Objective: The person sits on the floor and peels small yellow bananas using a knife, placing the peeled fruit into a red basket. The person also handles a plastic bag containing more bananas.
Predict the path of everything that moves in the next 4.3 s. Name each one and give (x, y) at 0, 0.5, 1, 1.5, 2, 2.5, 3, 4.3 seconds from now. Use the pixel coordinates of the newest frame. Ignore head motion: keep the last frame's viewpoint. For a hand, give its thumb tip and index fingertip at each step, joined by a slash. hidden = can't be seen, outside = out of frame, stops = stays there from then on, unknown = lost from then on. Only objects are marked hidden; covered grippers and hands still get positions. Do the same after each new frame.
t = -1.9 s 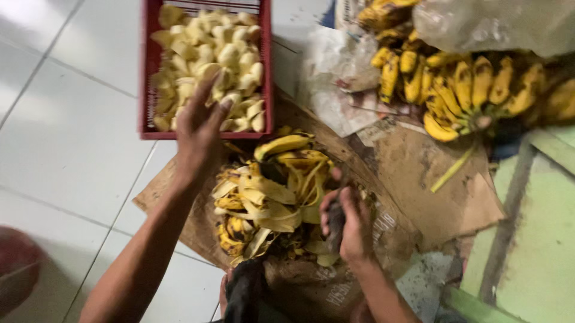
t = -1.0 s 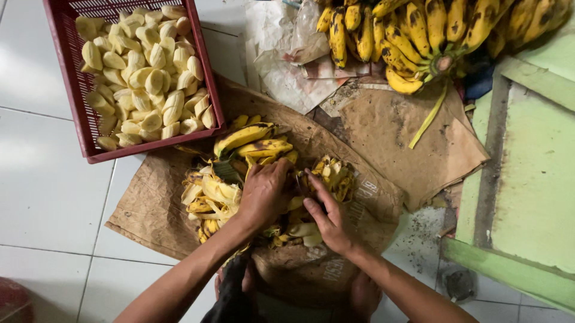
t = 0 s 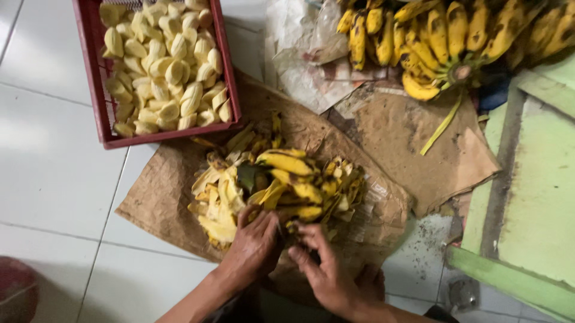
knife with dark handle: (301, 243) (319, 229) (302, 222) (308, 225) (290, 224) (276, 234) (258, 232) (248, 206)
small cluster of yellow bananas: (286, 176) (284, 164) stops
small yellow banana: (274, 226) (253, 218) (259, 216) (263, 229) (239, 226) (203, 210) (221, 183) (221, 156)
left hand: (282, 240)/(286, 214) (267, 228)/(249, 204) (270, 228)/(262, 203) (279, 239)/(271, 221) (236, 241)/(224, 228) (212, 232)/(214, 199) (216, 194)/(229, 171) (219, 163)/(230, 139)
right hand: (294, 250)/(296, 232) (317, 200)/(314, 205) (297, 234)/(280, 208) (289, 206)/(274, 190) (274, 230)/(270, 214) (275, 212)/(261, 187) (245, 215)/(251, 173) (230, 182)/(242, 139)

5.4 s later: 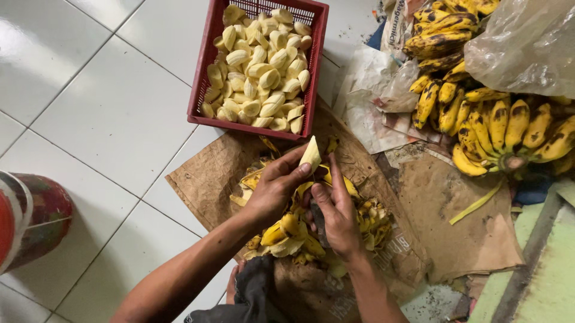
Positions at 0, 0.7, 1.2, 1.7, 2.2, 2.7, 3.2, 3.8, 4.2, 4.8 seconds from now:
knife with dark handle: (318, 214) (329, 236) (385, 245) (339, 281) (340, 273) (362, 244) (336, 242) (356, 246) (341, 255) (332, 245)
small yellow banana: (310, 157) (300, 109) hidden hidden hidden hidden hidden hidden hidden hidden
small yellow banana: hidden hidden hidden (334, 240) (336, 235) (300, 201) (307, 228) (274, 218) (308, 244) (308, 189)
left hand: (309, 165)/(315, 144) (302, 111)/(297, 103) (318, 182)/(321, 173) (322, 247)/(333, 231) (332, 246)/(344, 221) (301, 212)/(302, 191) (312, 242)/(310, 213) (276, 229)/(270, 213) (295, 253)/(302, 228) (305, 200)/(314, 184)
right hand: (315, 185)/(329, 153) (330, 208)/(335, 183) (399, 220)/(381, 210) (343, 276)/(344, 256) (352, 251)/(341, 243) (370, 222)/(366, 200) (332, 245)/(318, 221) (355, 222)/(357, 194) (341, 235)/(322, 240) (338, 231)/(332, 199)

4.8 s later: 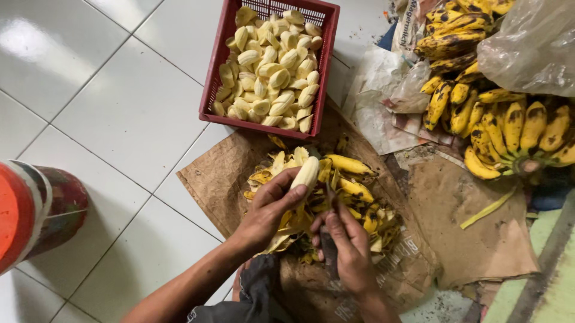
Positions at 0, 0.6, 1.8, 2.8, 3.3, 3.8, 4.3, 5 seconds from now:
knife with dark handle: (329, 233) (349, 218) (322, 231) (328, 221) (321, 227) (325, 217) (324, 223) (349, 261)
small yellow banana: (305, 178) (308, 193) (313, 191) (320, 169) (287, 118) (317, 162) (309, 153) hidden
left hand: (301, 188)/(311, 174) (304, 195)/(315, 185) (314, 200)/(320, 186) (317, 176)/(325, 164) (286, 112)/(291, 99) (316, 171)/(324, 153) (312, 156)/(318, 154) (337, 231)/(351, 216)
right hand: (334, 219)/(330, 190) (349, 193)/(353, 166) (320, 213)/(318, 189) (328, 194)/(336, 163) (320, 195)/(325, 171) (323, 187)/(337, 159) (319, 195)/(330, 171) (363, 246)/(362, 242)

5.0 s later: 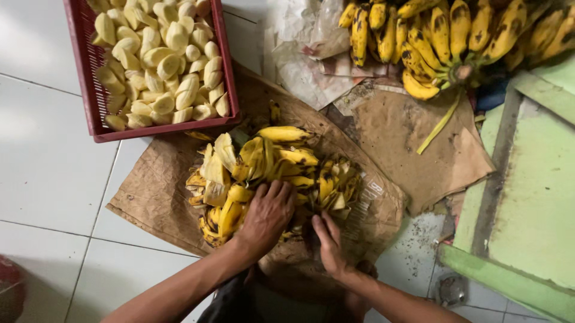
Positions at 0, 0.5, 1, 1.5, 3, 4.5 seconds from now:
knife with dark handle: (312, 231) (304, 208) (314, 224) (278, 220) (269, 226) (259, 210)
small yellow banana: (296, 183) (296, 183) (245, 205) (250, 212) (207, 181) (216, 139)
left hand: (283, 211)/(291, 191) (279, 206)/(290, 177) (250, 214)/(244, 192) (254, 223)/(254, 199) (200, 195)/(211, 165) (213, 155)/(217, 131)
right hand: (319, 214)/(321, 208) (302, 211)/(311, 191) (320, 201)/(308, 191) (277, 230)/(262, 200) (272, 203)/(258, 178) (245, 184)/(253, 146)

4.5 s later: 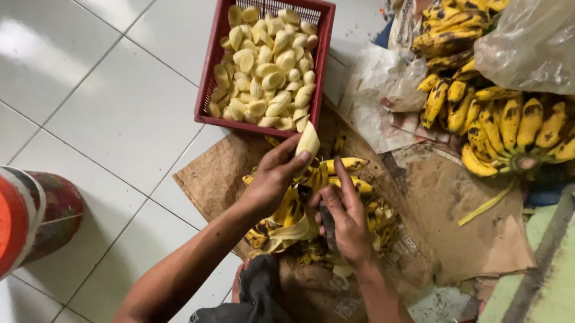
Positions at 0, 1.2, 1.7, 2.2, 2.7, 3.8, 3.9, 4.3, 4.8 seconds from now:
knife with dark handle: (328, 218) (324, 218) (324, 215) (367, 244) (364, 208) (365, 215) (366, 212) (359, 162) (351, 184)
small yellow banana: (307, 145) (315, 158) (315, 171) hidden hidden hidden hidden hidden hidden
small yellow banana: (357, 186) (357, 186) (357, 186) (357, 186) (357, 182) (341, 194) (342, 194) (330, 189) (323, 191)
left hand: (304, 158)/(307, 139) (313, 166)/(320, 149) (316, 178)/(323, 170) (316, 156)/(334, 135) (355, 194)/(363, 170) (339, 203)/(349, 186) (342, 206)/(350, 185) (328, 217)/(342, 204) (315, 211)/(323, 199)
right hand: (328, 191)/(336, 161) (322, 191)/(334, 159) (321, 189)/(325, 164) (385, 220)/(387, 214) (367, 203)/(370, 190) (357, 221)/(353, 190) (360, 220)/(354, 193) (350, 162)/(342, 143) (340, 184)/(338, 177)

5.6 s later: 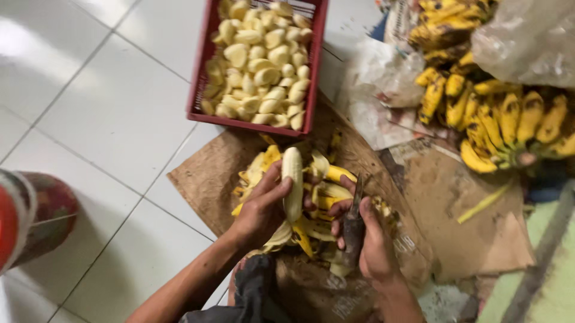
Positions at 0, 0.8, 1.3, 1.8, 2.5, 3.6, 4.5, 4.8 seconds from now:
knife with dark handle: (354, 223) (312, 232) (317, 213) (313, 210) (315, 212) (331, 221) (348, 206) (355, 214)
small yellow banana: (292, 182) (297, 182) (279, 130) (298, 156) (275, 111) (272, 70) hidden hidden
left hand: (290, 183)/(300, 163) (295, 187)/(305, 169) (266, 100)/(292, 106) (300, 162)/(308, 146) (274, 105)/(283, 90) (267, 70)/(259, 64) (346, 181)/(358, 160) (327, 185)/(340, 160)
right hand: (366, 197)/(344, 179) (306, 207)/(317, 175) (311, 187)/(320, 161) (309, 183)/(323, 151) (312, 183)/(321, 157) (334, 193)/(337, 170) (362, 184)/(361, 179) (371, 197)/(360, 187)

